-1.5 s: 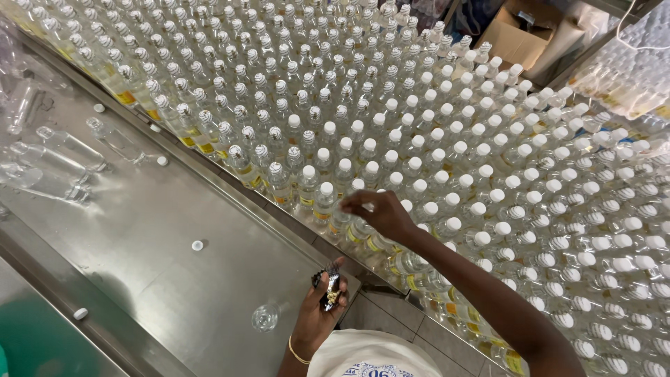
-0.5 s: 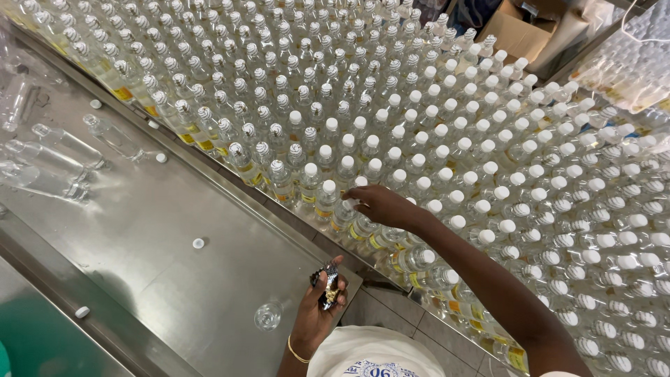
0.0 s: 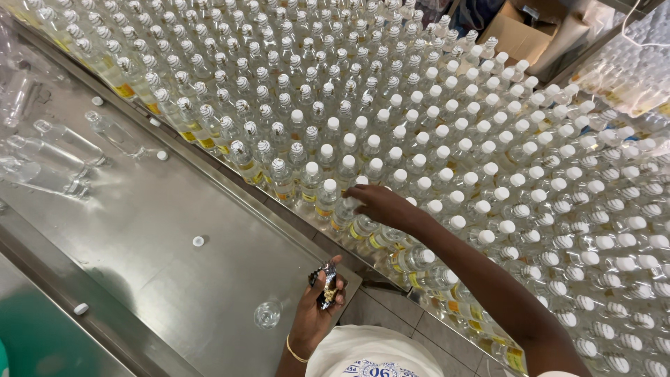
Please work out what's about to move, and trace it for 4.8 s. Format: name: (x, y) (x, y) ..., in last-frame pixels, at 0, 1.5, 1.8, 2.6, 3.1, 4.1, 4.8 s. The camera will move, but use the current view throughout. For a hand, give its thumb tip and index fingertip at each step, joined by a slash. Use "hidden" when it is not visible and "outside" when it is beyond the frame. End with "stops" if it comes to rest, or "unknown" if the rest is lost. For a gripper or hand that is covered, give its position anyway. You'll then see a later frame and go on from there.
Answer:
black and silver foil packet: (327, 285) (323, 282) (319, 277) (319, 270) (320, 267) (316, 254) (311, 247)
left hand: (322, 273)/(340, 260) (318, 268)/(336, 254) (314, 265)/(331, 251) (315, 256)/(329, 243) (315, 254)/(329, 242) (308, 243)/(321, 247) (304, 229)/(320, 224)
right hand: (355, 214)/(343, 197) (328, 193)/(323, 185) (327, 183)/(319, 180) (333, 195)/(321, 185) (335, 194)/(322, 185) (317, 215)/(308, 210) (311, 222)/(301, 223)

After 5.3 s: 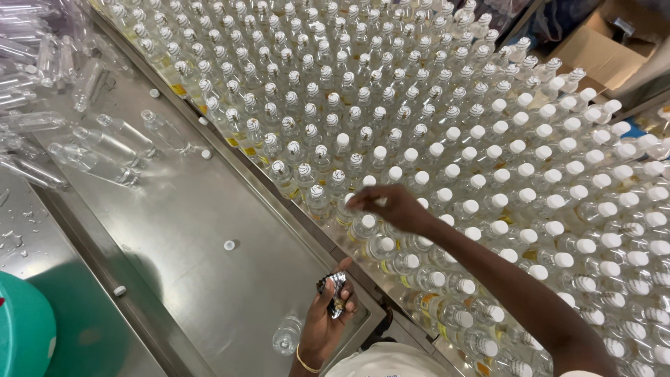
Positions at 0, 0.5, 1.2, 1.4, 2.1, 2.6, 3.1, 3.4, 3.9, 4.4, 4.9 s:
black and silver foil packet: (335, 293) (327, 301) (321, 301) (322, 300) (313, 289) (286, 209) (335, 163) (356, 164) (342, 144) (306, 119) (293, 240)
clear bottle with white cap and yellow label: (341, 150) (341, 150) (341, 150) (341, 150) (338, 150) (340, 153) (342, 129) (386, 87) (400, 126) (360, 152) (356, 174)
clear bottle with striped cap seal: (355, 170) (355, 170) (355, 170) (355, 170) (355, 170) (355, 170) (355, 170) (350, 164) (343, 156) (341, 149) (341, 149)
left hand: (329, 282)/(350, 263) (322, 291)/(339, 268) (316, 289)/(333, 268) (319, 289)/(335, 268) (314, 280)/(327, 262) (309, 202)/(313, 198) (347, 173)/(339, 161) (360, 170)/(350, 163) (342, 146)/(336, 141) (324, 124)/(314, 111) (312, 233)/(311, 223)
right hand: (358, 208)/(349, 203) (346, 133)/(346, 129) (345, 139)/(338, 130) (345, 139)/(338, 133) (342, 156)/(333, 139) (343, 150)/(336, 143) (347, 123)/(343, 109) (397, 81)/(393, 57) (416, 121)/(411, 98) (366, 149)/(364, 132) (355, 174)/(353, 162)

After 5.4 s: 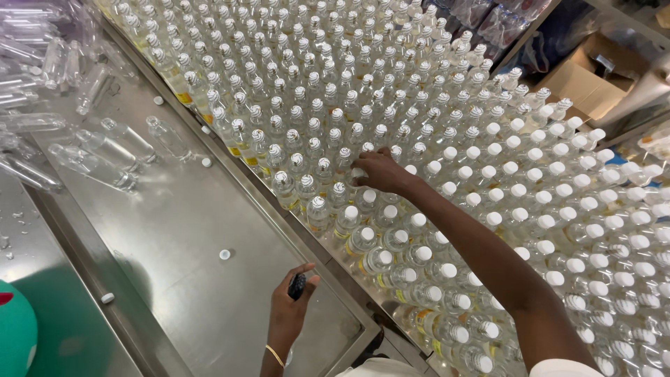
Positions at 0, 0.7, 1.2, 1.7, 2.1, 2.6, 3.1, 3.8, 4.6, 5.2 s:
black and silver foil packet: (297, 285) (294, 301) (348, 344) (348, 347) (331, 337) (312, 334) (313, 332) (313, 332) (327, 336) (355, 344)
left hand: (316, 276)/(316, 270) (308, 297)/(323, 279) (348, 323)/(368, 318) (349, 327)/(360, 333) (329, 319)/(349, 312) (310, 317)/(331, 307) (312, 315)/(332, 306) (312, 314)/(332, 306) (327, 319)/(338, 329) (357, 328)/(369, 330)
right hand: (353, 184)/(352, 170) (343, 204)/(332, 187) (358, 337)/(358, 331) (362, 331)/(354, 327) (367, 223)/(362, 220) (356, 205)/(351, 195) (355, 223)/(344, 209) (354, 222)/(339, 202) (339, 334)/(328, 321) (365, 336)/(359, 323)

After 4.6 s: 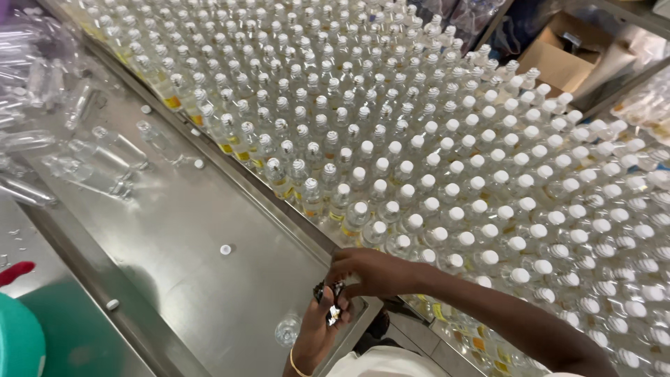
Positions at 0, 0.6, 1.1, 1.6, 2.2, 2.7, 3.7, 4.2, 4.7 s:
black and silver foil packet: (330, 304) (357, 310) (355, 299) (328, 302) (324, 296) (324, 295) (338, 295) (355, 303) (346, 297)
left hand: (328, 287)/(340, 297) (357, 294)/(369, 297) (354, 282)/(363, 294) (323, 284)/(344, 270) (319, 280)/(340, 265) (320, 280)/(339, 266) (336, 281)/(347, 290) (355, 287)/(371, 299) (343, 281)/(365, 267)
right hand: (341, 298)/(329, 287) (365, 297)/(358, 286) (378, 263)/(370, 256) (355, 165)/(352, 159) (359, 177)/(359, 171) (360, 182)/(346, 166) (350, 290)/(337, 277) (362, 289)/(354, 279) (385, 199)/(376, 194)

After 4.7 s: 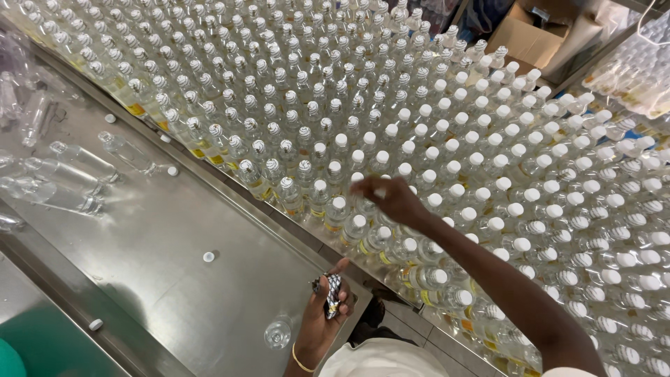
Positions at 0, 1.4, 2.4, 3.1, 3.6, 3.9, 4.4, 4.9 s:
black and silver foil packet: (330, 294) (317, 292) (356, 309) (349, 300) (363, 285) (358, 284) (349, 288) (349, 286)
left hand: (324, 279)/(347, 262) (310, 276)/(332, 260) (358, 295)/(371, 318) (351, 281)/(368, 270) (366, 267)/(380, 272) (360, 267)/(374, 265) (350, 271)/(366, 261) (352, 269)/(367, 261)
right hand: (361, 192)/(352, 187) (356, 186)/(351, 175) (363, 293)/(358, 287) (396, 218)/(390, 212) (376, 264)/(363, 261) (381, 256)/(368, 250) (394, 198)/(385, 193) (401, 216)/(389, 203)

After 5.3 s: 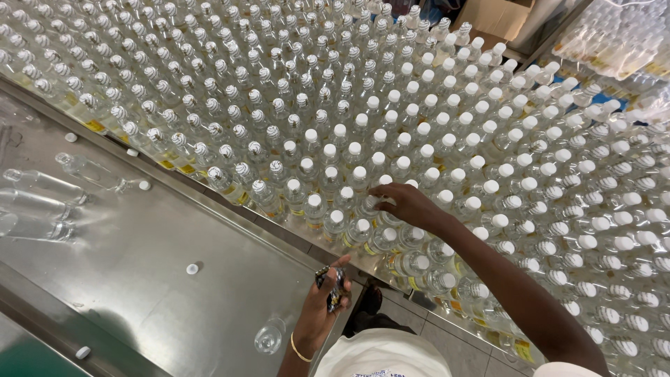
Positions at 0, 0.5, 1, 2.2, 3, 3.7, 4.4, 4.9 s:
black and silver foil packet: (332, 288) (329, 288) (329, 289) (364, 303) (346, 293) (345, 292) (369, 304) (365, 300)
left hand: (332, 271)/(349, 258) (328, 272)/(344, 259) (327, 273)/(344, 261) (367, 290)/(379, 305) (346, 276)/(363, 263) (345, 275)/(362, 262) (372, 290)/(388, 305) (366, 283)/(374, 293)
right hand: (376, 207)/(370, 194) (378, 206)/(371, 195) (371, 209)/(369, 196) (369, 293)/(362, 283) (400, 201)/(396, 192) (402, 218)/(400, 203) (379, 295)/(375, 288) (379, 278)/(371, 274)

